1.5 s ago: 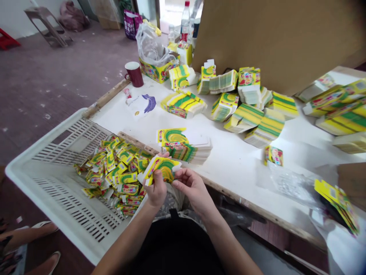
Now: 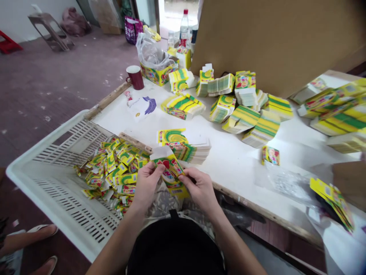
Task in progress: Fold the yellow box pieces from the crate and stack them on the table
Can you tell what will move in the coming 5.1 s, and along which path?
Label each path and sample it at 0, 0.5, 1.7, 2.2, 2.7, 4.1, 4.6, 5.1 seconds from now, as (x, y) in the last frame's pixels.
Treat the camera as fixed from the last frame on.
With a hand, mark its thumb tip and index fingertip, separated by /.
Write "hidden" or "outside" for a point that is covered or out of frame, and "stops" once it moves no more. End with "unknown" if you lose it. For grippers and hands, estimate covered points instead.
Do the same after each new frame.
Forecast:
yellow printed carton: (170, 170) (173, 172) (174, 177) hidden hidden hidden hidden hidden
yellow printed carton: (176, 137) (176, 137) (176, 137) (173, 136) (160, 166) (174, 171) (182, 180) (181, 181)
left hand: (161, 163)/(163, 158) (181, 189)/(174, 164) (176, 186)/(173, 165) (147, 178)/(141, 167) (160, 168)/(172, 159) (181, 187)/(173, 164) (183, 193)/(181, 174) (181, 190)/(178, 168)
right hand: (183, 175)/(181, 180) (187, 180)/(199, 154) (179, 183)/(173, 175) (185, 141)/(186, 137) (176, 174)/(178, 177) (185, 180)/(198, 154) (193, 168)/(172, 160) (183, 177)/(179, 159)

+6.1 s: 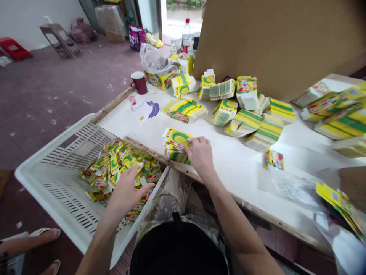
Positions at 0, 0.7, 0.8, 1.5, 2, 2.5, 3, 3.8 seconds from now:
yellow printed carton: (180, 138) (159, 168) (159, 168) (177, 169) (175, 169) (176, 171) (175, 169) (177, 174)
left hand: (151, 181)/(141, 166) (148, 158)/(163, 160) (143, 160)/(161, 162) (173, 175)/(174, 169) (171, 174)/(174, 169) (171, 174)/(174, 168) (169, 172)/(170, 167) (183, 192)/(177, 167)
right hand: (187, 145)/(190, 142) (169, 190)/(177, 182) (165, 193)/(173, 182) (187, 177)/(190, 176) (184, 177)/(186, 176) (182, 181)/(178, 173) (184, 175)/(186, 179) (194, 179)/(205, 157)

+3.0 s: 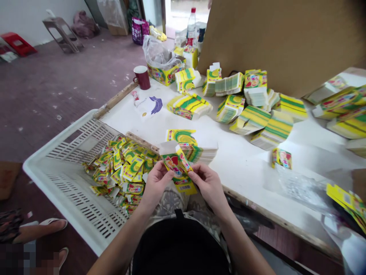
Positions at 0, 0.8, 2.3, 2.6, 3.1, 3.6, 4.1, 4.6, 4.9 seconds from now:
yellow printed carton: (178, 166) (180, 171) (176, 179) (139, 170) (133, 168) stops
yellow printed carton: (184, 136) (184, 136) (184, 136) (184, 136) (175, 150) (167, 166) (175, 181) (193, 183) (187, 181)
left hand: (172, 169)/(173, 164) (186, 189)/(180, 165) (175, 186)/(173, 171) (144, 181)/(136, 167) (173, 179)/(176, 163) (156, 167)/(169, 161) (163, 181)/(168, 154) (187, 196)/(187, 170) (183, 194)/(186, 174)
right hand: (187, 173)/(188, 176) (197, 177)/(210, 154) (181, 173)/(182, 162) (189, 148)/(189, 144) (186, 162)/(191, 158) (172, 183)/(179, 173) (189, 180)/(181, 179) (192, 175)/(182, 162) (184, 186)/(183, 161)

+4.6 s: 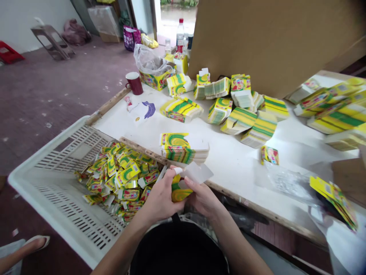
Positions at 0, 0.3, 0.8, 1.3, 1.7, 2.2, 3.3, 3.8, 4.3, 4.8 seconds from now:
yellow printed carton: (184, 183) (179, 182) (172, 179) (153, 172) hidden hidden hidden hidden hidden hidden
yellow printed carton: (177, 140) (177, 140) (177, 140) (177, 140) (177, 140) (180, 138) (160, 168) (168, 166) (175, 177) (181, 179)
left hand: (182, 197)/(180, 171) (178, 196)/(179, 175) (175, 189)/(171, 171) (155, 182)/(150, 169) (161, 184)/(158, 173) (174, 186)/(173, 177) (145, 172)/(161, 163) (161, 166)/(166, 169) (177, 201)/(174, 168) (184, 192)/(179, 170)
right hand: (185, 176)/(176, 164) (177, 187)/(176, 163) (181, 184)/(173, 175) (178, 163)/(180, 149) (185, 147)/(186, 144) (186, 145)/(190, 142) (166, 187)/(170, 173) (175, 172)/(173, 172) (175, 190)/(166, 186) (178, 173)/(172, 164)

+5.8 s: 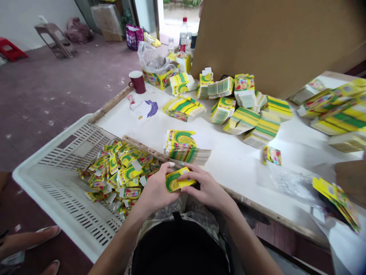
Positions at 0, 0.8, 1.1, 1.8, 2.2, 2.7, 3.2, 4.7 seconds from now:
yellow printed carton: (182, 138) (182, 140) (183, 136) (162, 168) (174, 169) (179, 172) (186, 176) (133, 171)
left hand: (181, 190)/(174, 166) (160, 184)/(157, 174) (180, 187)/(177, 173) (156, 164)/(170, 164) (169, 165)/(168, 162) (182, 198)/(177, 167) (184, 190)/(182, 167) (142, 177)/(126, 161)
right hand: (182, 189)/(177, 181) (189, 146)/(191, 142) (191, 147)/(195, 146) (165, 188)/(173, 174) (180, 173)/(179, 172) (179, 187)/(169, 181) (184, 174)/(173, 165) (189, 147)/(191, 139)

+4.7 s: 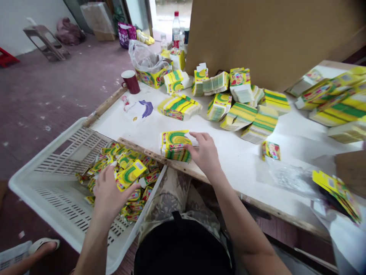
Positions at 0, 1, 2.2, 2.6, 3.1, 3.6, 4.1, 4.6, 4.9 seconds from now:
yellow printed carton: (177, 138) (162, 170) (183, 182) (180, 182) (177, 176) (176, 182) stops
right hand: (186, 146)/(188, 138) (168, 189)/(175, 177) (184, 180)/(171, 168) (182, 185)/(176, 162) (181, 187)/(171, 176) (184, 188)/(175, 183) (183, 192)/(174, 184) (180, 192)/(172, 181) (180, 191)/(175, 180)

